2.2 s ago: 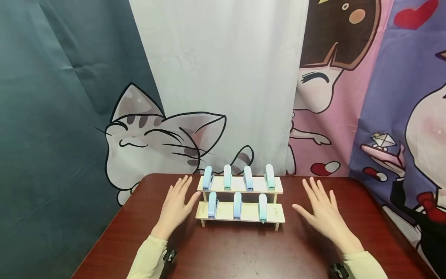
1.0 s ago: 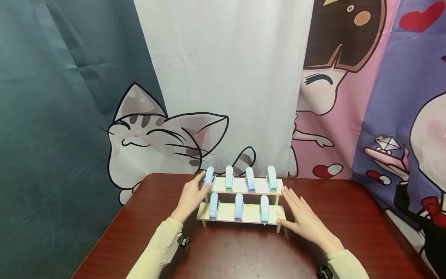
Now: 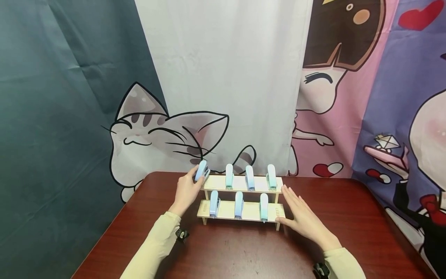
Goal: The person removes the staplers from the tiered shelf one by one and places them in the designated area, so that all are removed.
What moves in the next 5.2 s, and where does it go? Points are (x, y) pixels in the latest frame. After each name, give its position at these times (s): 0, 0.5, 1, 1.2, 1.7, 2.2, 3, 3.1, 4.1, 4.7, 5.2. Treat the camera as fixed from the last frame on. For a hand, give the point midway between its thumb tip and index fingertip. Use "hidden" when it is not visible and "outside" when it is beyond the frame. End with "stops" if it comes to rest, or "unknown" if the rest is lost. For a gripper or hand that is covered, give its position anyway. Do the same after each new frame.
light blue mini stapler: (201, 170) (178, 168) (156, 173) (152, 177) (149, 188) (149, 192) stops
left hand: (199, 172) (175, 168) (153, 173) (148, 178) (146, 189) (146, 193) (145, 194) (144, 192) (172, 166) (209, 166) (228, 172)

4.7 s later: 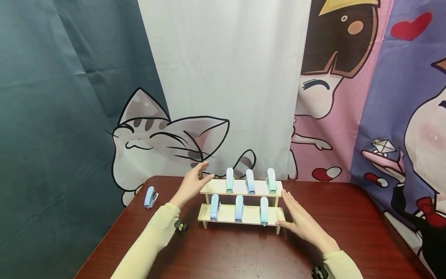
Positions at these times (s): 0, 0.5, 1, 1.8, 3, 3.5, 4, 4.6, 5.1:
mint green mini stapler: (230, 180) (230, 180) (230, 179) (230, 178) (195, 159) (173, 167) (164, 176) (168, 189) (169, 192)
left hand: (210, 169) (228, 175) (232, 178) (231, 178) (194, 158) (171, 166) (162, 176) (166, 189) (168, 192)

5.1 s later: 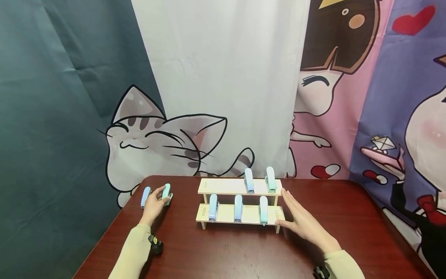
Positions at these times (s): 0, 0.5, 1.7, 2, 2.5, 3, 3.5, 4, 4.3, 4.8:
light blue mini stapler: (249, 180) (249, 180) (249, 180) (249, 180) (249, 180) (249, 180) (250, 179) (251, 179) (249, 178) (232, 169)
left hand: (165, 193) (161, 195) (173, 181) (195, 173) (230, 173) (246, 178) (251, 178) (251, 178) (249, 178) (230, 169)

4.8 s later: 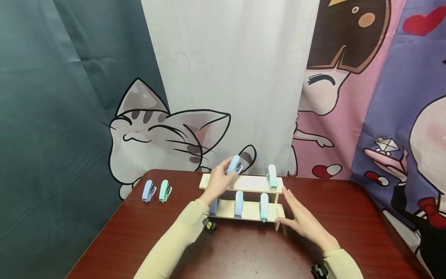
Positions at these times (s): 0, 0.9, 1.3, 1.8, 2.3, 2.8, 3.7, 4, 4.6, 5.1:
light blue mini stapler: (234, 166) (186, 163) (179, 172) (179, 186) (179, 191) stops
left hand: (233, 165) (182, 162) (175, 172) (177, 186) (177, 190) (176, 191) (177, 182) (186, 172) (220, 161) (251, 166)

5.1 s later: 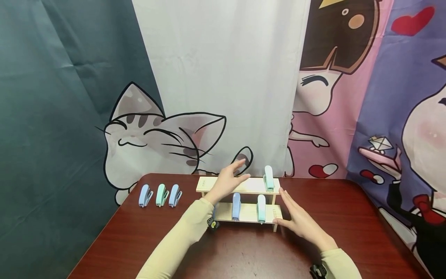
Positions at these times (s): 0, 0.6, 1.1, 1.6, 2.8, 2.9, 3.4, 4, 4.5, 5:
mint green mini stapler: (269, 177) (269, 177) (268, 176) (268, 176) (253, 167) (248, 164) (218, 153) (191, 159) (186, 173) (189, 187)
left hand: (247, 168) (267, 172) (272, 175) (270, 175) (255, 166) (251, 163) (219, 150) (189, 155) (185, 169) (188, 184)

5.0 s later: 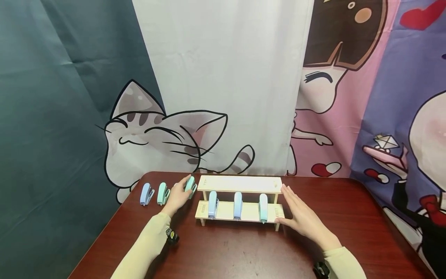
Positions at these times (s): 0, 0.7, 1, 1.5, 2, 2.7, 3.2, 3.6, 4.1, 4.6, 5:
left hand: (189, 183) (190, 189) (190, 190) (191, 190) (189, 185) (191, 185) (200, 194) (207, 200) (211, 202) stops

